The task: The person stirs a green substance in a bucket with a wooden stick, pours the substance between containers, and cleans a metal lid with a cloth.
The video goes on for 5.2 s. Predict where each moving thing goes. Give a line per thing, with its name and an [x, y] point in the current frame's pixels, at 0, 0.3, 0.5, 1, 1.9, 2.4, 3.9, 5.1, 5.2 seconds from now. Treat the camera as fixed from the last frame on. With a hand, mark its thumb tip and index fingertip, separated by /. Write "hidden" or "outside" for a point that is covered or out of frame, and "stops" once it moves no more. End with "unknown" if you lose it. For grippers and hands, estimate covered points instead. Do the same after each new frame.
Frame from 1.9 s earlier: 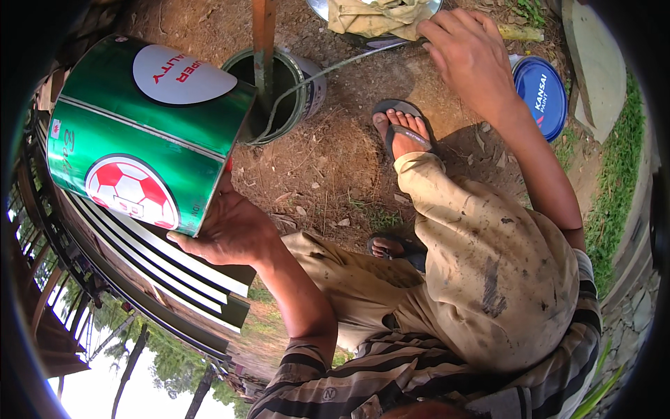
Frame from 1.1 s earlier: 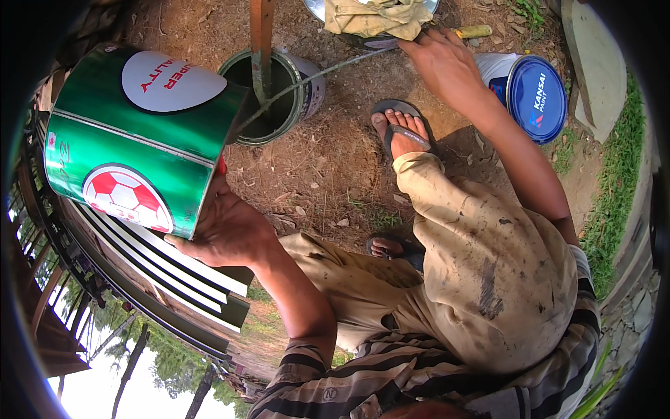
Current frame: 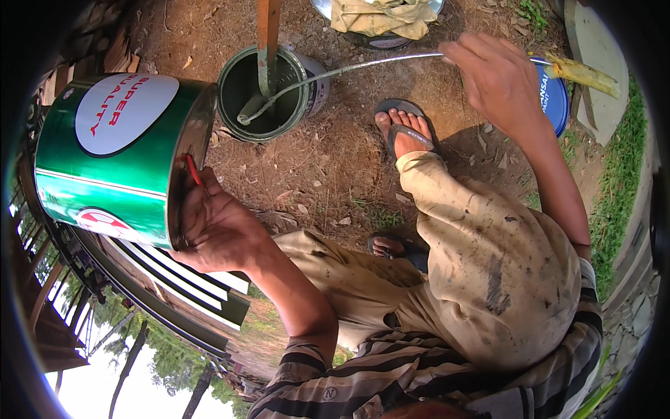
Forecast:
long wire paint roller with yellow handle: [414, 57] [406, 84] [402, 92] [413, 79] [415, 78] [414, 81] [416, 74] stops
left hand: [175, 234]/[191, 194] [174, 238]/[194, 190] [178, 236]/[194, 193] [174, 247]/[195, 195] [172, 256]/[196, 197] [174, 264]/[176, 195] [173, 254]/[196, 199] [166, 259]/[184, 198] [166, 259]/[187, 195]
right hand: [470, 68]/[449, 48] [468, 103]/[453, 83] [463, 109]/[449, 91] [478, 95]/[457, 77] [487, 94]/[459, 77] [490, 95]/[468, 79] [491, 91]/[468, 72] [474, 88]/[453, 71] [479, 87]/[457, 69]

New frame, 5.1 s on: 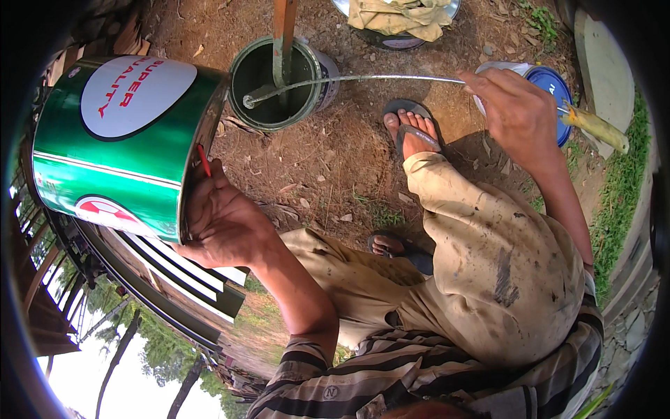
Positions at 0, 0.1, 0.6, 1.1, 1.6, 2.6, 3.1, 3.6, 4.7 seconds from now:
long wire paint roller with yellow handle: [427, 78] [426, 74] [427, 76] [419, 71] [432, 70] [429, 76] [435, 72] [428, 72] [397, 116]
left hand: [166, 246]/[189, 184] [166, 245]/[193, 181] [172, 227]/[190, 175] [170, 233]/[188, 177] [167, 243]/[194, 185] [175, 228]/[198, 178] [166, 249]/[189, 185] [168, 247]/[184, 187] [167, 243]/[173, 183]
right hand: [485, 92]/[466, 74] [491, 91]/[470, 72] [496, 92]/[474, 74] [495, 88]/[477, 68] [498, 90]/[474, 66] [486, 90]/[467, 71] [504, 89]/[483, 68] [487, 88]/[469, 71] [466, 151]/[466, 145]

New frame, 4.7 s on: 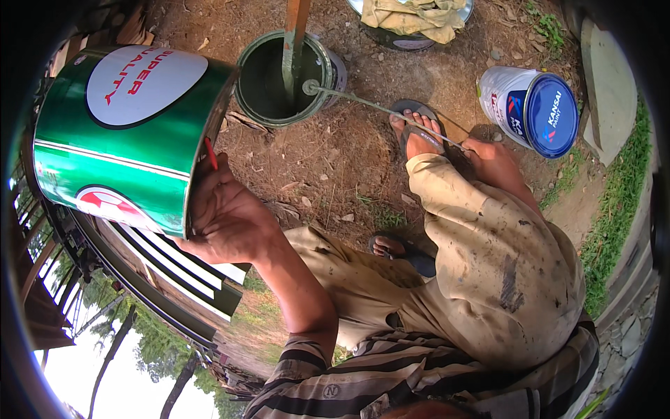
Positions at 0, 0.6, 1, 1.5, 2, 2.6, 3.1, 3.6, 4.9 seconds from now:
green thinner can with soccer ball logo: [133, 137] [149, 121] [167, 84] [164, 78] [172, 62] [162, 72] [150, 89] [165, 84] [157, 98]
left hand: [169, 236]/[177, 174] [175, 221]/[178, 162] [171, 201]/[177, 135] [169, 199]/[173, 135] [171, 176]/[180, 125] [175, 150]/[227, 107] [196, 141]/[235, 117] [196, 149]/[235, 114] [194, 155]/[219, 108]
right hand: [470, 154]/[470, 149] [480, 173]/[460, 161] [503, 198]/[470, 219] [496, 201]/[472, 223] [520, 178]/[506, 189] unknown

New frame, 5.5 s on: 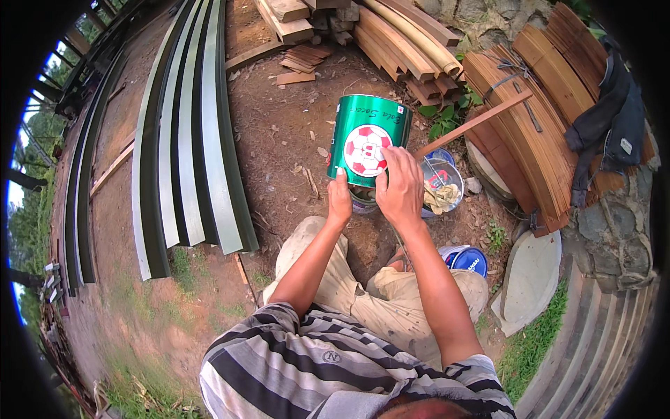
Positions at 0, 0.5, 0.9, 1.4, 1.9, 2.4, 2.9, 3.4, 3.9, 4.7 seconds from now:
green thinner can with soccer ball logo: [370, 139] [366, 137] [368, 136] [364, 132] [371, 125] [370, 127] [316, 140] [313, 168] [318, 217] [317, 215]
left hand: [337, 170]/[349, 182] [338, 166]/[349, 181] [341, 167]/[351, 178] [334, 158]/[352, 165] [336, 152]/[363, 163] [334, 146]/[365, 161] [301, 108]/[304, 105] [310, 157]/[305, 145] [319, 217]/[316, 202] [305, 195]/[301, 183]
right hand: [387, 171]/[389, 148] [393, 167]/[395, 139] [392, 170]/[395, 142] [407, 155]/[417, 127] [433, 153]/[449, 126] [431, 153]/[444, 125] [422, 156]/[433, 129] [367, 178]/[368, 158] [335, 223]/[329, 212] [331, 230]/[334, 225]

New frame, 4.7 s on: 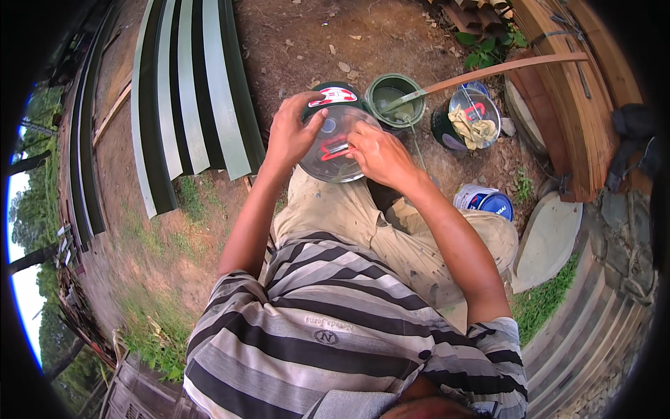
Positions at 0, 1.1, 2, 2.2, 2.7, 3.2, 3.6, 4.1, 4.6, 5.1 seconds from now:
green thinner can with soccer ball logo: [337, 134] [358, 71] [398, 39] [402, 39] [415, 33] [425, 19] [427, 17] [427, 14] [430, 8] [431, 4]
left hand: [324, 111]/[319, 98] [311, 43]/[304, 43] [377, 11]/outside [382, 11]/outside [400, 2]/outside outside outside outside outside outside
right hand: [353, 152]/[357, 146] [392, 111]/[391, 103] [423, 93]/[433, 98] [426, 92]/[435, 97] [434, 89]/[445, 94] [443, 81]/[456, 82] [447, 79]/[455, 78] [447, 79]/[452, 72] [451, 75]/[458, 69] [452, 72]/[459, 66]

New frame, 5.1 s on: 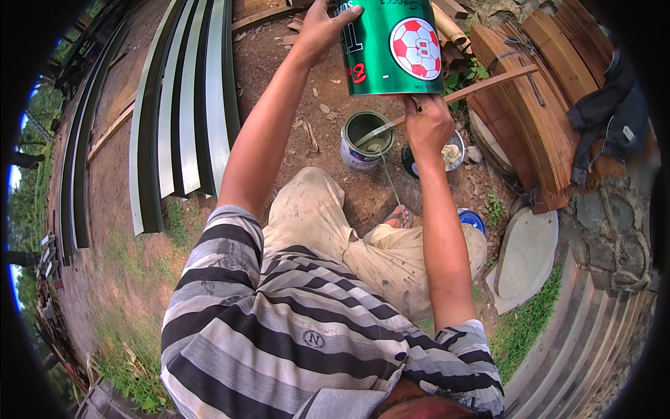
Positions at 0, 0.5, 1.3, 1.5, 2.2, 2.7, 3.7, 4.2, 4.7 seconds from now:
green thinner can with soccer ball logo: [389, 42] [392, 42] [345, 131] [345, 122] [342, 145] [343, 149] [293, 131] [289, 120] [288, 116]
short thin metal rod: [436, 131] [436, 131] [436, 131] [436, 131] [436, 131] [436, 131] [438, 129] [445, 149] hidden
left hand: [357, 11]/outside [365, 13]/outside [307, 119]/[314, 119] [288, 101]/[294, 100] [298, 135]/[303, 130] [319, 167]/[310, 160] [280, 133]/[276, 141] [289, 145]/[280, 133] [403, 163]/[404, 151]
right hand: [408, 97]/[414, 91] [408, 96]/[416, 93] [360, 124]/[361, 118] [362, 124]/[364, 114] [356, 148]/[354, 144] [335, 161]/[335, 157] [453, 126]/[453, 118] [455, 132]/[456, 128] [416, 146]/[411, 139]

